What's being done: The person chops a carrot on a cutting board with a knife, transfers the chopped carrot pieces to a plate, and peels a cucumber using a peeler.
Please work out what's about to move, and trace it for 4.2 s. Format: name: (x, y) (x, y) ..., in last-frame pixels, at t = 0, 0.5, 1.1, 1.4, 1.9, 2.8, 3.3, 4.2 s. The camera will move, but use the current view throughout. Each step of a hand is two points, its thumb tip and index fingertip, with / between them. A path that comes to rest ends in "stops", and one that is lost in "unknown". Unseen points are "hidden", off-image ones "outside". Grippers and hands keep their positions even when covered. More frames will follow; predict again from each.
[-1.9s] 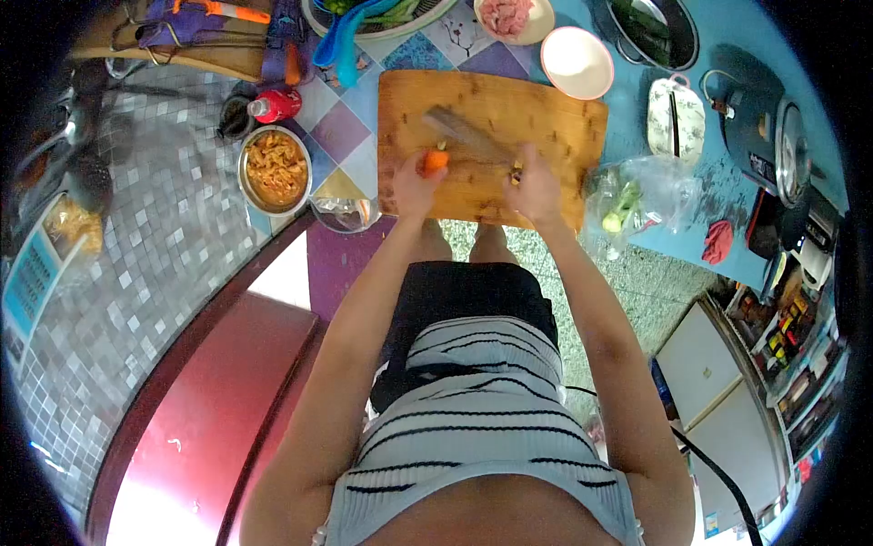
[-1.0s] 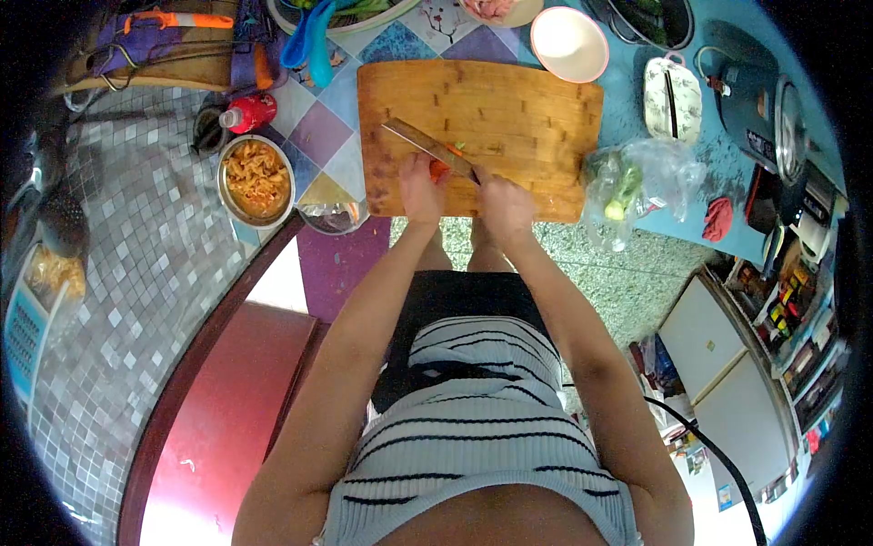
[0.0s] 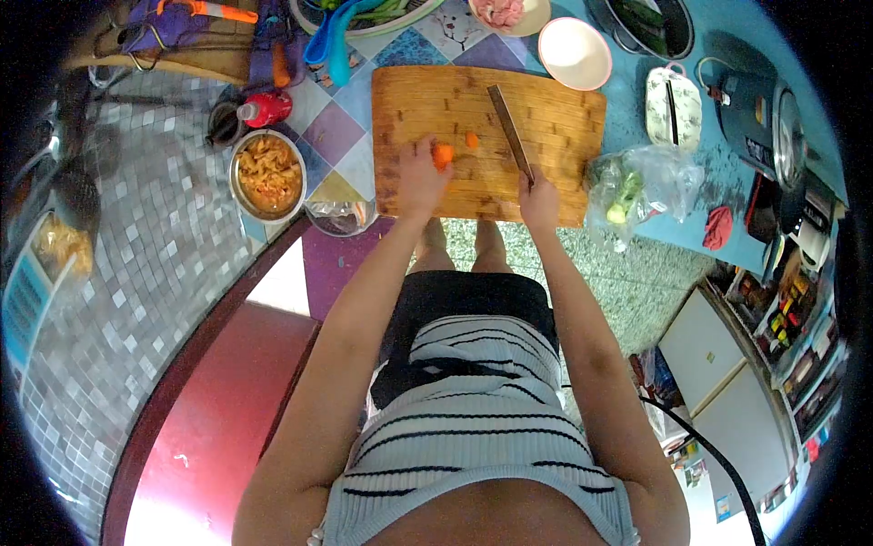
steel cleaver: (511, 134) (514, 134) (511, 135) (508, 133) (454, 161) (450, 158) stops
carrot stem end: (472, 139) (424, 137) (322, 222) hidden hidden hidden hidden hidden
left hand: (447, 162)/(428, 139) (454, 132)/(439, 127) (349, 210)/(351, 218) (425, 172)/(412, 155) (448, 161)/(438, 146) (432, 118)/(424, 121) (437, 114)/(427, 119) (425, 140)/(415, 133)
right hand: (521, 175)/(527, 169) (522, 175)/(529, 171) (520, 176)/(527, 171) (515, 176)/(523, 174) (475, 204)/(483, 200) (468, 207)/(475, 207) (464, 198)/(470, 201) (468, 196)/(475, 182)

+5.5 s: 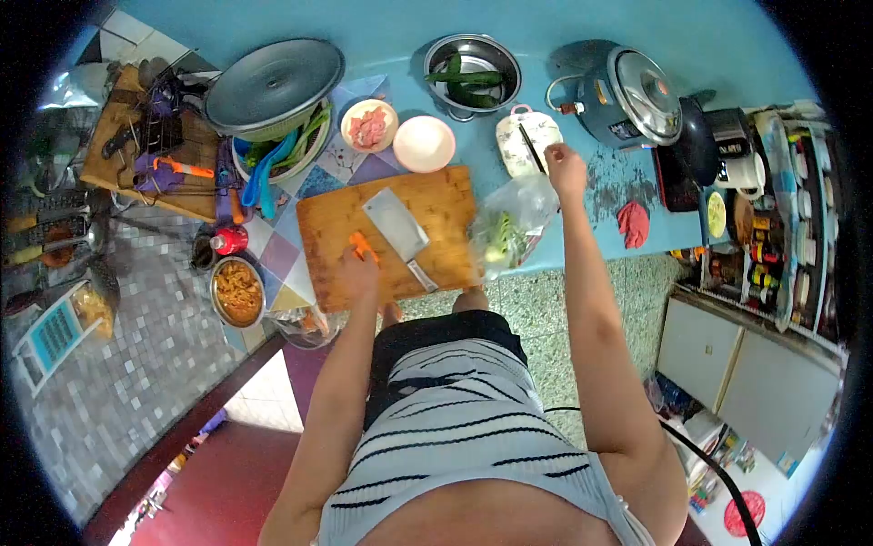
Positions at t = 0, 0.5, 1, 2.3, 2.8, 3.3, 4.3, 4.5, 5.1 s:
dark chopsticks: (532, 149) (531, 144) (620, 226) (792, 317) hidden hidden hidden hidden hidden
clear plastic bag of greens: (513, 227) (513, 227) (513, 227) (513, 227) (513, 227) (513, 227) (513, 227) (513, 227) (528, 235)
left hand: (365, 252)/(353, 252) (434, 239)/(431, 236) (640, 220)/(642, 203) (762, 281)/(761, 277) (764, 273)/(761, 267) (741, 279)/(737, 271) (532, 327)/(520, 321) (488, 316)/(481, 309) (378, 230)/(374, 228)
right hand: (545, 153)/(552, 148) (541, 170)/(547, 167) (620, 243)/(622, 232) (791, 315)/(788, 316) (769, 294)/(768, 303) (760, 239)/(760, 236) (547, 239)/(540, 227) (467, 212)/(459, 201) (496, 234)/(499, 206)

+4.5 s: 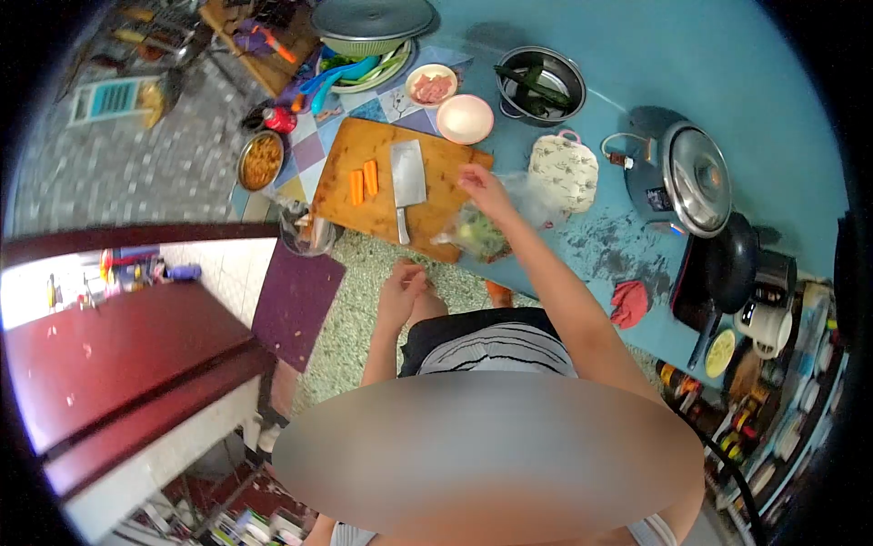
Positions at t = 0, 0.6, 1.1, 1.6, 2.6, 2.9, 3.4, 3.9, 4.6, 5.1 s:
steel cleaver: (406, 180) (406, 180) (406, 180) (406, 180) (406, 180) (406, 180) (406, 180) (437, 172) (434, 181) (421, 172)
peeled carrot piece: (371, 177) (371, 177) (371, 177) (371, 177) (371, 177) (371, 177) (383, 164) (400, 169) (415, 170) (415, 170)
carrot half: (356, 187) (356, 187) (356, 187) (356, 187) (356, 187) (358, 187) (376, 170) (370, 181) stops
clear plastic bag of greens: (494, 221) (506, 233) (496, 192) stops
empty pink bowl: (465, 119) (465, 119) (465, 120) (435, 125) (309, 129) stops
white floral dish with pink handles: (563, 173) (563, 173) (563, 173) (563, 173) (561, 171) (565, 175) (525, 174) stops
left hand: (422, 274)/(423, 268) (383, 161)/(384, 160) (455, 127)/(449, 128) (418, 135)/(419, 136) (319, 148)/(326, 152) (363, 190)/(347, 175) (382, 173)/(375, 157) (398, 179)/(394, 163) (411, 184)/(415, 173) (409, 186)/(419, 178)
right hand: (460, 181)/(460, 170) (485, 226)/(502, 204) (520, 189)/(530, 188) (455, 251)/(453, 225) (552, 188)/(544, 194) (544, 197)/(537, 198) (441, 197)/(450, 199) (431, 209)/(451, 186) (436, 199)/(442, 194) (433, 202)/(436, 196)

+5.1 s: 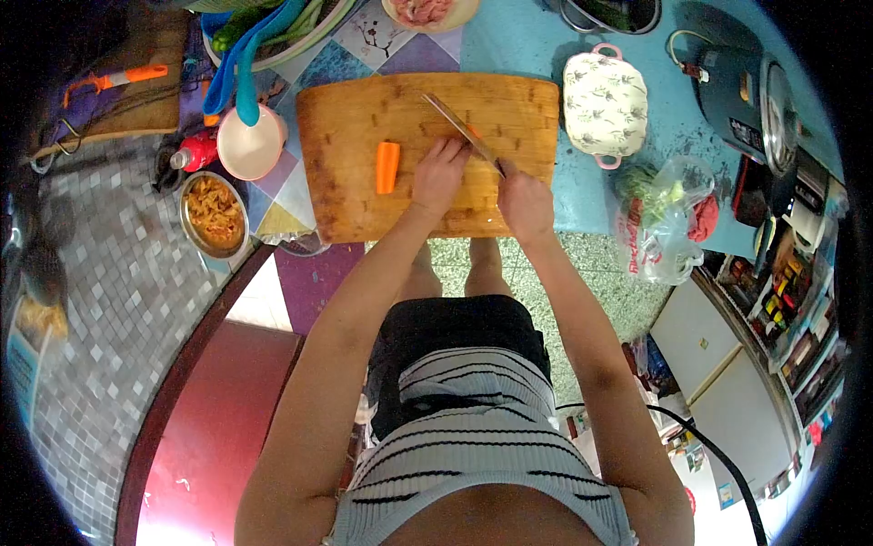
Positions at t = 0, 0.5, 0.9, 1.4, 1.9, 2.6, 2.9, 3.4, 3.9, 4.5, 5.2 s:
steel cleaver: (465, 134) (485, 136) (464, 137) (460, 132) (467, 115) (485, 116) (538, 124) (539, 123) (461, 136) stops
half-moon carrot slice: hidden hidden hidden hidden (503, 75) (503, 75) (517, 39) (498, 127) stops
left hand: (458, 163)/(467, 145) (459, 158)/(470, 142) (459, 159)/(468, 144) (461, 156)/(468, 145) (463, 155)/(468, 146) (454, 122)/(452, 112) (519, 37)/(516, 22) (504, 115)/(499, 107) (460, 162)/(463, 152) stops
right hand: (506, 179)/(505, 167) (497, 159)/(501, 148) (508, 183)/(508, 173) (500, 177)/(501, 163) (495, 154)/(496, 146) (498, 163)/(503, 152) (529, 160)/(534, 158) (536, 167)/(541, 164) (500, 183)/(500, 168) stops

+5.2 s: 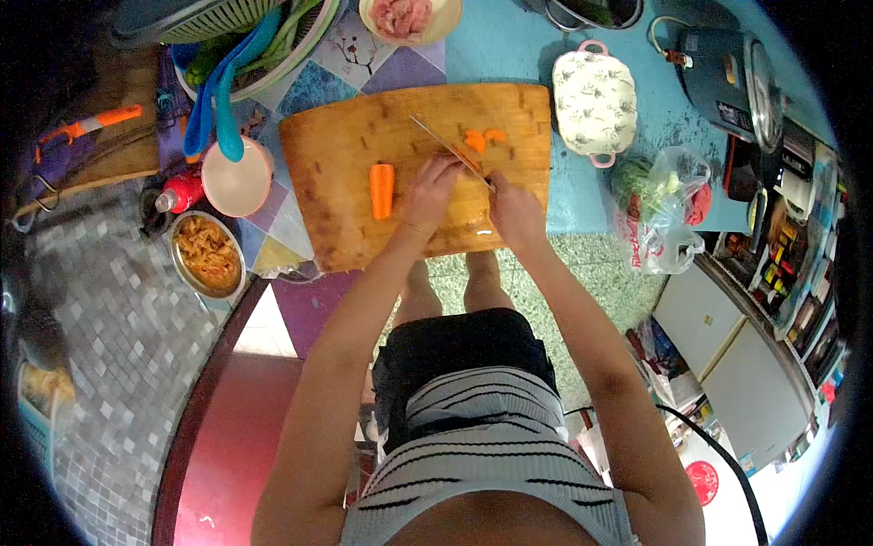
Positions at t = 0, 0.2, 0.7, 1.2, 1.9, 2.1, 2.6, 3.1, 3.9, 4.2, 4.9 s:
steel cleaver: (453, 152) (452, 131) (443, 147) (449, 156) (439, 146) (455, 150) (453, 149) (448, 148) (434, 157) (455, 169) (445, 148)
peeled carrot piece: hidden (454, 158) hidden hidden hidden (449, 163) (448, 163) (448, 168) (442, 170) stops
right hand: (494, 194)/(495, 185) (483, 180)/(486, 170) (485, 184)/(487, 174) (489, 197)/(490, 182) (481, 183)/(481, 169) (488, 187)/(490, 175) (488, 185)/(488, 176) (483, 188)/(482, 172) (483, 196)/(483, 179) (486, 198)/(485, 180) (475, 188)/(478, 177)

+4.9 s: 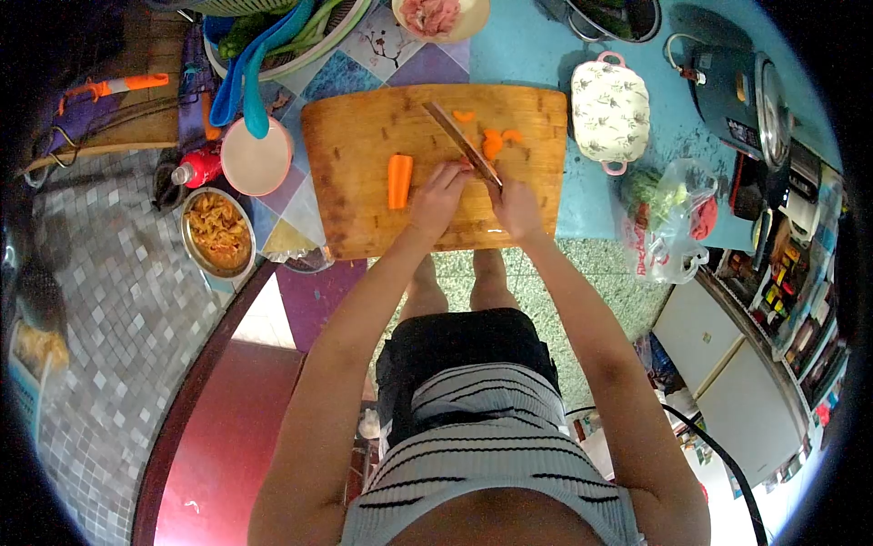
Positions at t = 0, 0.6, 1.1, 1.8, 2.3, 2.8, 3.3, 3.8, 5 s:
steel cleaver: (464, 145) (465, 147) (459, 145) (454, 157) (451, 158) (447, 154) (439, 152) (437, 154) (471, 151)
carrot half: (400, 182) (400, 182) (400, 182) (400, 182) (400, 182) (400, 182) (400, 182) (400, 182) (423, 173)
left hand: (462, 185)/(466, 174) (458, 186)/(466, 173) (457, 189)/(465, 176) (455, 189)/(462, 176) (452, 192)/(459, 178) (451, 192)/(456, 180) (448, 194)/(453, 182) (443, 194)/(450, 182) (421, 184)/(416, 160)
right hand: (490, 186)/(494, 175) (491, 185)/(493, 173) (489, 184)/(492, 174) (484, 197)/(490, 192) (482, 198)/(487, 193) (475, 195)/(483, 187) (472, 193)/(478, 185) (468, 194)/(472, 181) (493, 195)/(501, 187)

